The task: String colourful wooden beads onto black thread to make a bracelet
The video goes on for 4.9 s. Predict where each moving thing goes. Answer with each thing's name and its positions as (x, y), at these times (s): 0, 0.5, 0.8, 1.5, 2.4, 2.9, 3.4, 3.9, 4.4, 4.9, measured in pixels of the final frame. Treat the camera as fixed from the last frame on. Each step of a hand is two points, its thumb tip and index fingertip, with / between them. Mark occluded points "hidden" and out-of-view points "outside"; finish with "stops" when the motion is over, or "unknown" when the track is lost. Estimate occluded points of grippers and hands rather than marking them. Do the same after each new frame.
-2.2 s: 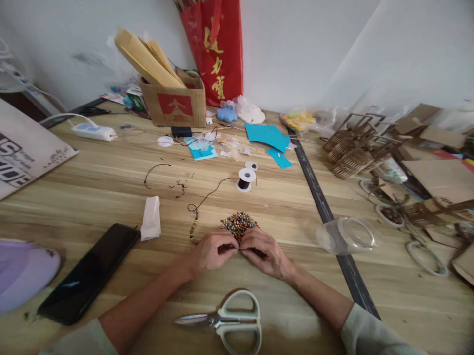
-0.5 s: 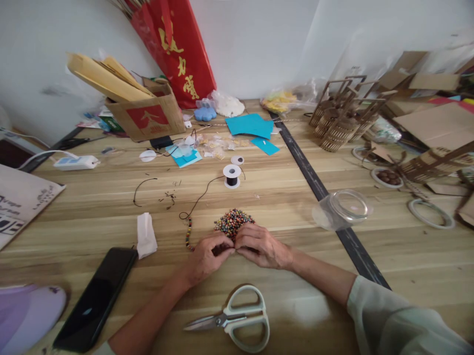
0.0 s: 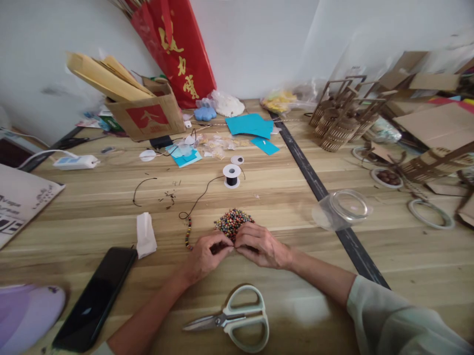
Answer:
left hand: (231, 247)/(231, 251) (230, 248)/(231, 252) (230, 249)/(230, 252) (231, 250)/(230, 253) (230, 249)/(232, 251) (231, 250)/(233, 246) (223, 241)/(229, 244) (233, 254)/(234, 254) (229, 248)/(229, 252) (221, 240)/(218, 243)
right hand: (237, 251)/(235, 252) (237, 249)/(236, 250) (237, 251)/(236, 252) (236, 251)/(235, 253) (236, 252)/(235, 252) (236, 252)/(235, 253) (239, 254)/(236, 253) (237, 257)/(235, 255) (239, 248)/(237, 249) (245, 231)/(240, 233)

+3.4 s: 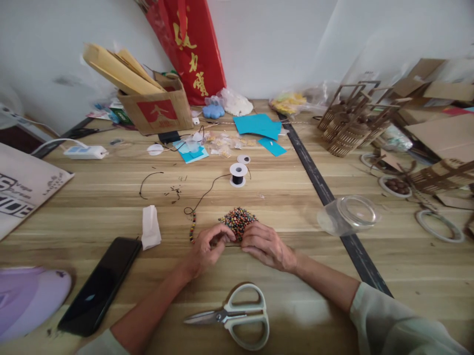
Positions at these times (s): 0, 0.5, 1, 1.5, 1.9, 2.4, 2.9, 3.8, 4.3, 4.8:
left hand: (227, 238)/(233, 241) (237, 251)/(238, 252) (233, 246)/(233, 249) (227, 237)/(223, 239) (226, 237)/(223, 241) (226, 237)/(224, 242) (227, 237)/(224, 242) (229, 240)/(227, 243) (232, 250)/(232, 254) (232, 249)/(234, 254)
right hand: (243, 251)/(241, 251) (242, 254)/(239, 253) (244, 246)/(242, 247) (251, 230)/(245, 231) (251, 230)/(247, 228) (250, 235)/(251, 232) (244, 258)/(255, 241) (240, 246)/(249, 238) (243, 245)/(243, 242) (243, 243)/(242, 244)

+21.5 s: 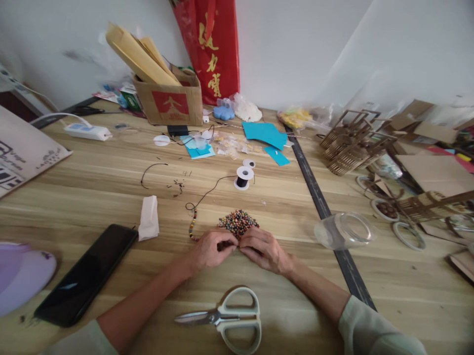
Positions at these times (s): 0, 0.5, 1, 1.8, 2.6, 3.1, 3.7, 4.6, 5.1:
black thread strung with colourful beads: (192, 229) (191, 229) (191, 229) (192, 229) (217, 246) (226, 248) (214, 245) (205, 241) (207, 244)
left hand: (233, 247)/(238, 249) (233, 247)/(236, 249) (233, 248)/(235, 250) (234, 249)/(237, 249) (216, 217)/(218, 222) (232, 230)/(233, 234) (206, 222)/(210, 224) (194, 206)/(195, 208) (216, 220)/(211, 219)
right hand: (242, 250)/(239, 251) (241, 250)/(238, 252) (241, 251)/(238, 252) (241, 254)/(238, 252) (245, 251)/(241, 252) (247, 255)/(242, 256) (246, 254)/(241, 255) (245, 256)/(239, 257) (223, 241)/(219, 245)

